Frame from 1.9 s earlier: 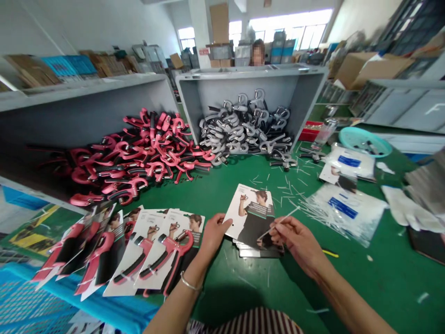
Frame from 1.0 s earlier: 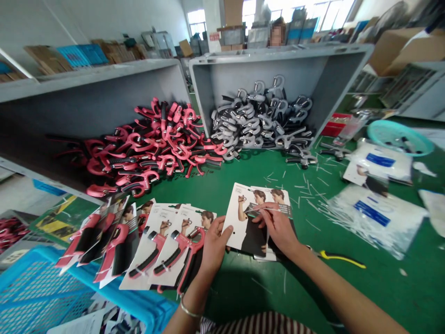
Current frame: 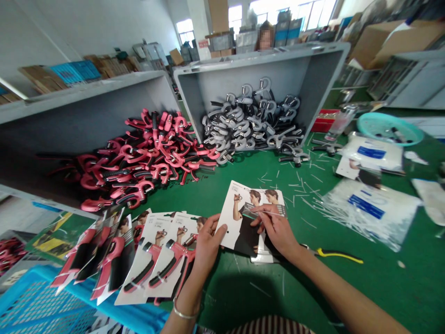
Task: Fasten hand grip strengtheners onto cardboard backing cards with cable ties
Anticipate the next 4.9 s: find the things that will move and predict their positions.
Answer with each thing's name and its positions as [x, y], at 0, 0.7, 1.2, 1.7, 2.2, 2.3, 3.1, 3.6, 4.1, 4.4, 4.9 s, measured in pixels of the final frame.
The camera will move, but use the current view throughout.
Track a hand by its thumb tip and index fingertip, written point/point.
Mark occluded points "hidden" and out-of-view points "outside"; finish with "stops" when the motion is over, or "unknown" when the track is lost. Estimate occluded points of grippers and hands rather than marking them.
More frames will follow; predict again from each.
printed cardboard backing card: [239, 219] [241, 217] [245, 221] [248, 223] [249, 223] [247, 223] [246, 223] [241, 227] [238, 229] stops
white cable tie: [265, 213] [253, 211] [252, 211] [252, 215] [251, 215] [251, 214] [247, 215] [244, 222] [243, 224] [241, 223] hidden
right hand: [261, 212]/[255, 211] [252, 214]/[248, 214] [256, 215]/[253, 215] [258, 216]/[254, 216] [256, 218]/[252, 218] [256, 217]/[252, 218] [254, 221]/[249, 220] [251, 225]/[246, 226] [250, 227]/[245, 227] [248, 227]/[243, 227] [243, 227]/[239, 224]

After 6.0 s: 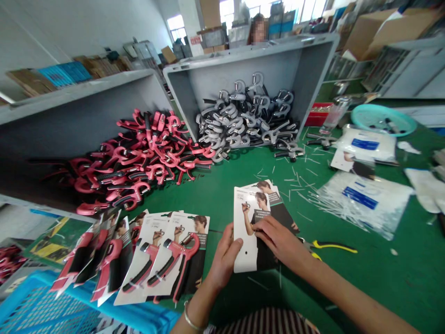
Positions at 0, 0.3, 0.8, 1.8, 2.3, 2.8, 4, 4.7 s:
printed cardboard backing card: [253, 229] [253, 229] [255, 235] [257, 230] [261, 230] [256, 218] [268, 222] [237, 206]
white cable tie: hidden hidden hidden hidden hidden hidden [270, 252] [290, 220]
left hand: [241, 237]/[242, 223] [244, 242]/[242, 224] [251, 241]/[243, 225] [250, 241]/[244, 226] [254, 237]/[249, 224] [250, 226]/[243, 222] [268, 236]/[259, 227] [219, 211]/[219, 210]
right hand: [259, 234]/[253, 233] [258, 232]/[254, 231] [257, 233]/[258, 232] [272, 227]/[275, 230] [270, 222]/[269, 226] [312, 183]/[313, 185] [277, 266]/[273, 264] [290, 221]/[289, 227]

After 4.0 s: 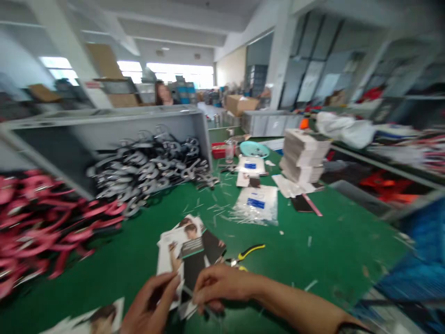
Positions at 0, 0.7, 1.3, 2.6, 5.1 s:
printed cardboard backing card: [186, 262] [154, 260] [185, 305] [214, 330] [188, 252]
white cable tie: [191, 295] [203, 248] [190, 262] [184, 264] hidden
left hand: [184, 278]/[180, 272] [123, 283]/[127, 281] [165, 273]/[173, 276] [168, 306]/[179, 305] [164, 287]/[165, 285]
right hand: [195, 307]/[197, 307] [201, 251]/[205, 255] [184, 266]/[178, 266] [175, 281]/[183, 277] [204, 184]/[205, 182]

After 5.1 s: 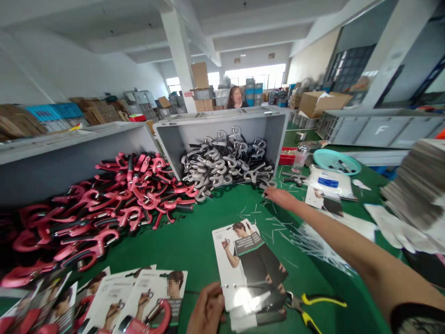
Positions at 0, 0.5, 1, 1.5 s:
printed cardboard backing card: [243, 262] [237, 267] stops
gray and black hand grip strengthener: [268, 188] [247, 264] [241, 260] [241, 267]
left hand: [223, 292]/[220, 285] [237, 263]/[234, 248] [227, 252]/[228, 244] [235, 248]/[238, 242]
right hand: [267, 193]/[268, 190] [254, 299]/[245, 282] [250, 264]/[251, 261] [240, 271]/[238, 272]

